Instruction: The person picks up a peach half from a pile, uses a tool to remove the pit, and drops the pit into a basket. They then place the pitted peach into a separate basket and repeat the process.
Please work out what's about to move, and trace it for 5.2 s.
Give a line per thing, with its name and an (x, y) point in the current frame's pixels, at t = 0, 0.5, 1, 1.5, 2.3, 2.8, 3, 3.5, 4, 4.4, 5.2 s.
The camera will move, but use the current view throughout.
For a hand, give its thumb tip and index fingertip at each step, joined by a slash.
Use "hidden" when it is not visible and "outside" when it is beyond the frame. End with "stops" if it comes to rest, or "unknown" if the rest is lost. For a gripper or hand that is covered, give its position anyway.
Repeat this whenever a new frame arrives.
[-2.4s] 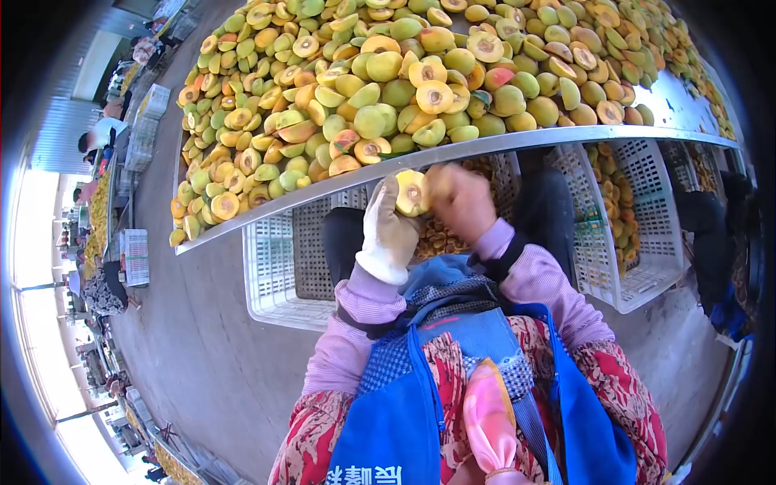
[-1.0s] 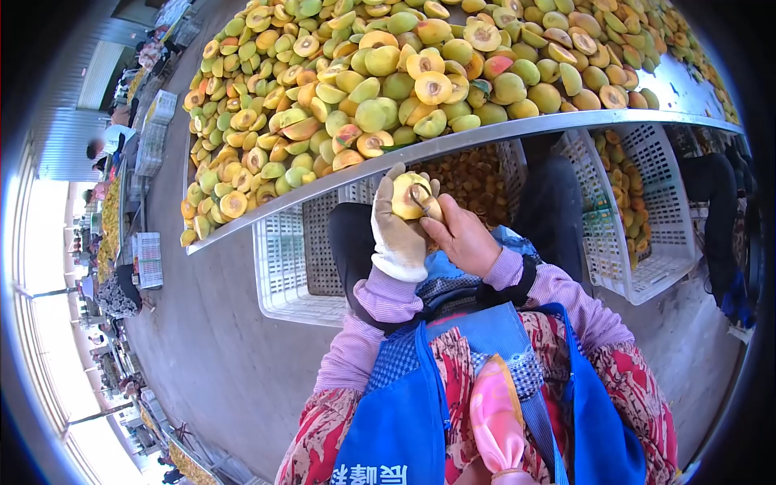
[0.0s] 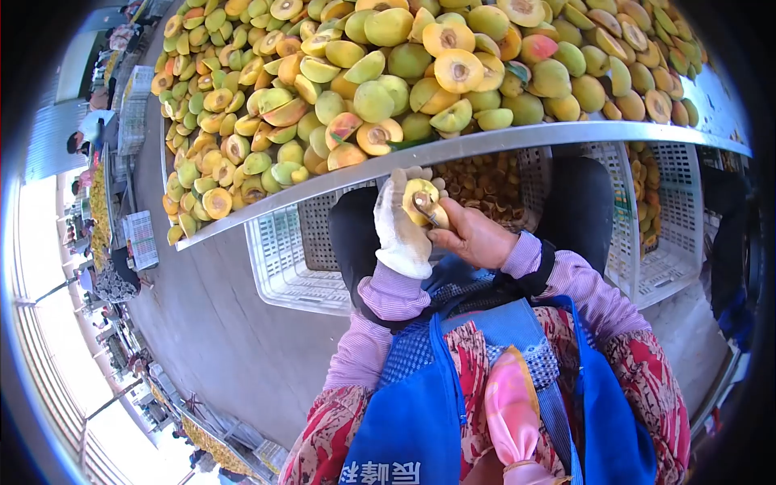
wooden-handled pitting tool: (433, 211) (438, 240) (442, 258) (458, 217) (400, 232) (423, 249) (423, 243) (414, 231) (416, 231) (422, 234) (422, 279)
yellow peach half: (420, 200) (434, 204) (430, 199) (384, 215) (318, 239) stops
red-blushed peach half: (343, 127) (343, 127) (343, 127) (343, 127) (368, 217) (401, 236) (402, 230) (394, 216) (400, 216) (407, 223) (413, 250)
left hand: (392, 175)/(413, 175) (415, 207)/(426, 202) (433, 223)/(436, 216) (287, 220)/(278, 221) (347, 212)/(347, 182) (355, 233)/(394, 211) (351, 229)/(391, 208) (351, 215)/(379, 199) (358, 211)/(384, 197) (390, 210)/(406, 206) (398, 253)/(421, 241)
right hand: (430, 237)/(434, 216) (437, 259)/(441, 240) (441, 276)/(449, 265) (458, 240)/(469, 224) (405, 255)/(418, 234) (422, 274)/(439, 251) (420, 268)/(438, 248) (416, 258)/(434, 238) (417, 258)/(430, 234) (430, 261)/(437, 236) (423, 306)/(425, 300)

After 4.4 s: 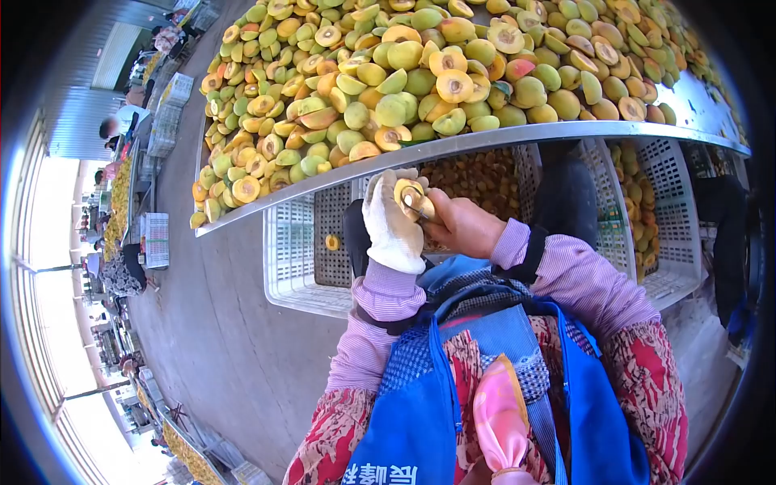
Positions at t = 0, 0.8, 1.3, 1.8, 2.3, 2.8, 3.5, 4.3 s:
wooden-handled pitting tool: (421, 205) (417, 228) (427, 231) (464, 214) (464, 220) (463, 225) (485, 204) (429, 217)
red-blushed peach half: (409, 196) (412, 208) (420, 207) (381, 234) (348, 257) (323, 274) stops
orange peach half: (364, 152) (364, 152) (364, 152) (364, 152) (355, 144) (391, 206) (423, 202) (415, 207)
left hand: (395, 175)/(408, 176) (397, 188)/(417, 192) (385, 192)/(427, 194) (312, 191)/(290, 184) (349, 142)/(339, 137) (376, 191)/(386, 185) (425, 197)/(425, 189) (365, 196)/(411, 186)
right hand: (426, 228)/(433, 208) (417, 251)/(420, 252) (428, 256)/(441, 247) (469, 232)/(477, 219) (472, 250)/(474, 243) (479, 248)/(473, 236) (481, 216)/(491, 207) (427, 234)/(442, 221)

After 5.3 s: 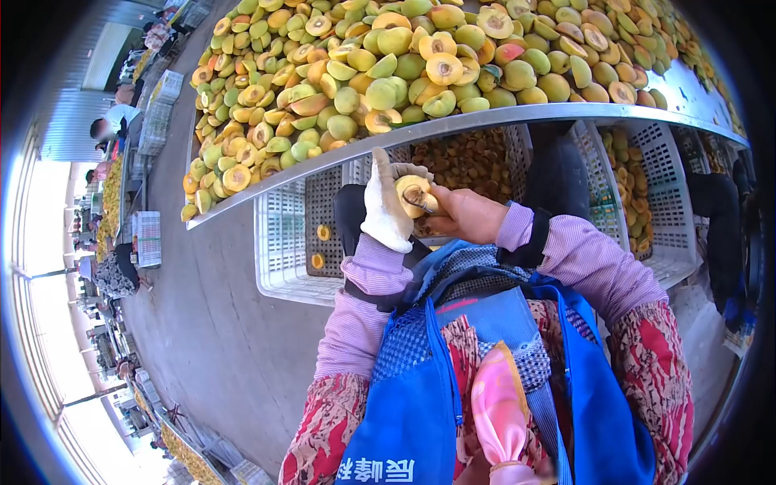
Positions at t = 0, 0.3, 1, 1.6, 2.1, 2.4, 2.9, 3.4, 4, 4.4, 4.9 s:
wooden-handled pitting tool: (426, 201) (421, 206) (416, 204) (417, 189) (421, 200) (421, 215) (433, 213) (426, 207) (433, 202) (429, 189) (451, 209)
left hand: (371, 151)/(415, 169) (367, 153)/(408, 172) (365, 153)/(405, 166) (370, 170)/(397, 168) (378, 154)/(409, 165) (403, 174)/(422, 181) (408, 168)/(430, 175) (400, 166)/(413, 168) (402, 162)/(415, 165) (400, 169)/(410, 169) (258, 174)/(238, 169)
right hand: (428, 222)/(433, 201) (422, 231)/(427, 218) (411, 224)/(411, 226) (436, 207)/(440, 189) (426, 221)/(425, 202) (415, 237)/(424, 238) (427, 234)/(434, 223) (426, 232)/(433, 234) (442, 229)/(436, 223) (446, 200)/(445, 193) (463, 227)/(462, 221)

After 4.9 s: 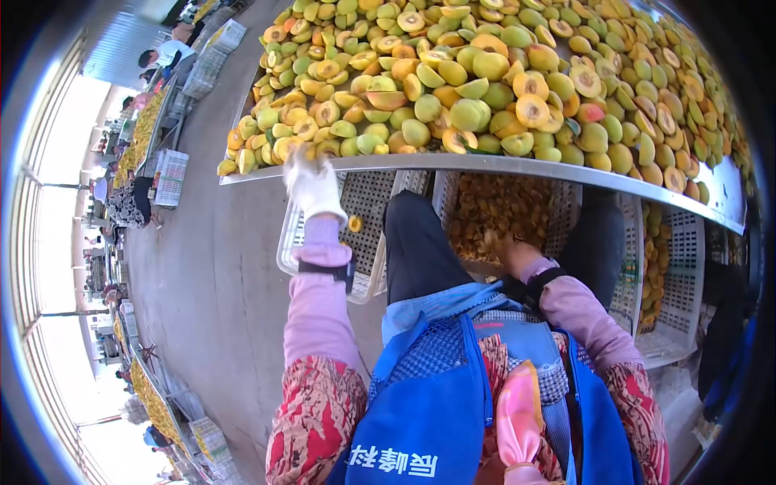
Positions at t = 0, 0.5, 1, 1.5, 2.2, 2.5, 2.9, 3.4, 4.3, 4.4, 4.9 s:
wooden-handled pitting tool: (493, 241) (498, 234) (541, 181) (523, 201) (499, 219) (496, 218) (490, 216) (497, 217) (489, 218) (488, 227) (499, 229)
green-skinned peach half: hidden hidden (514, 130) (490, 205) (489, 206) (486, 205) (486, 202) (491, 207) (488, 211) (490, 211) (502, 214)
left hand: (322, 155)/(301, 144) (402, 93)/(393, 87) (495, 144)/(510, 119) (455, 180)/(480, 173) (478, 188)/(487, 175) (456, 178)/(483, 181) (459, 176)/(486, 181) (476, 185)/(491, 182) (451, 173)/(485, 189) (456, 172)/(487, 187) (489, 174)/(510, 197)
right hand: (500, 261)/(500, 255) (494, 234)/(502, 235) (530, 192)/(524, 195) (506, 209)/(516, 190) (495, 240)/(507, 228) (490, 239)/(503, 227) (489, 242)/(498, 229) (496, 241)/(503, 225) (498, 246)/(496, 226) (489, 254)/(486, 236) (497, 260)/(490, 243)

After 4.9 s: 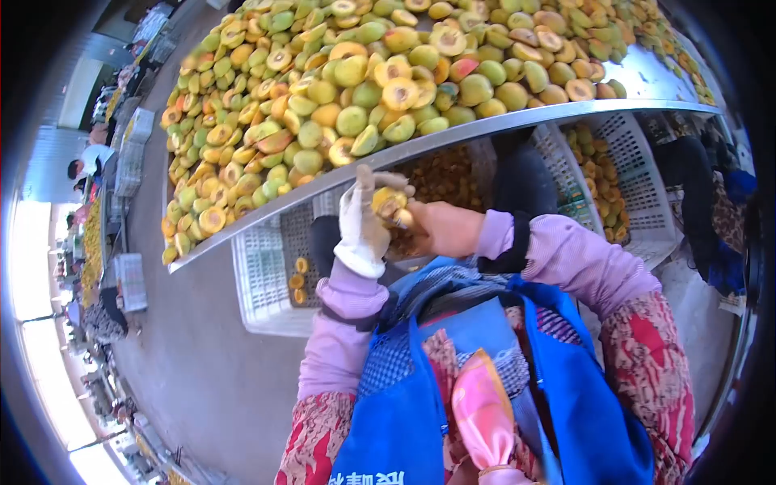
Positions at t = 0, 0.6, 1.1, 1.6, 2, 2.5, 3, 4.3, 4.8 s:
wooden-handled pitting tool: (403, 217) (407, 211) (410, 201) (425, 216) (451, 164) (410, 200) (404, 200) (410, 217) (434, 232)
green-skinned peach half: (387, 202) (402, 200) hidden hidden hidden (296, 252) stops
golden peach half: (400, 93) (400, 93) (400, 93) (400, 93) (381, 102) (384, 193) (390, 188) (398, 197) hidden
left hand: (360, 172)/(395, 183) (382, 171)/(408, 189) (287, 205)/(283, 199) (380, 99)/(361, 98) (387, 88)/(370, 78) (390, 185)/(392, 170) (353, 174)/(385, 165) (365, 175)/(398, 178) (268, 210)/(258, 210)
right hand: (412, 246)/(401, 233) (428, 237)/(422, 225) (426, 219)/(431, 205) (428, 227)/(434, 217) (441, 177)/(444, 178) (409, 220)/(423, 207) (398, 220)/(406, 211) (411, 237)/(420, 223) (437, 238)/(441, 230)

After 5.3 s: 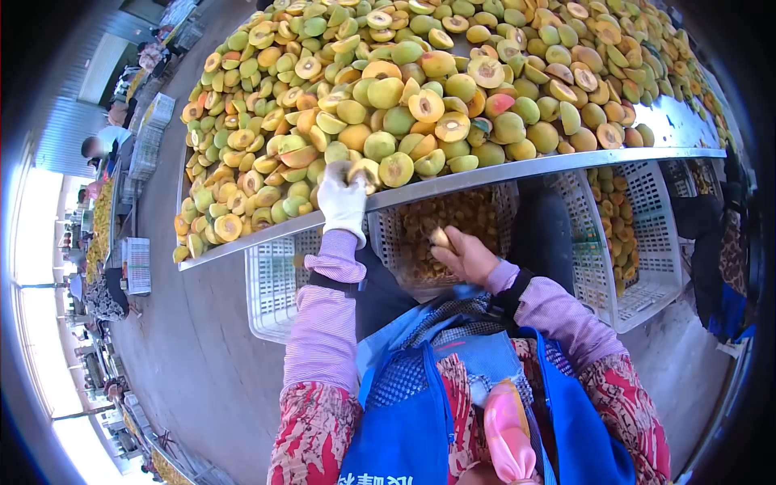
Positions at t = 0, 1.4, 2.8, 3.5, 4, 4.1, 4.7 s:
wooden-handled pitting tool: (440, 239) (426, 229) (426, 254) (425, 269) (429, 269) (428, 262) hidden
yellow peach half: (363, 176) (399, 224) (411, 251) (417, 262) (424, 266) (421, 257) hidden
left hand: (359, 171)/(346, 167) (367, 214)/(394, 203) (375, 232)/(407, 228) (411, 230)/(419, 230) (424, 242)/(430, 238) (418, 229)/(425, 228) (267, 231)/(252, 227)
right hand: (433, 254)/(442, 243) (421, 253)/(425, 249) (421, 274)/(426, 254) (430, 292)/(429, 278) (436, 289)/(438, 278) (439, 278)/(439, 265) (452, 272)/(449, 263)

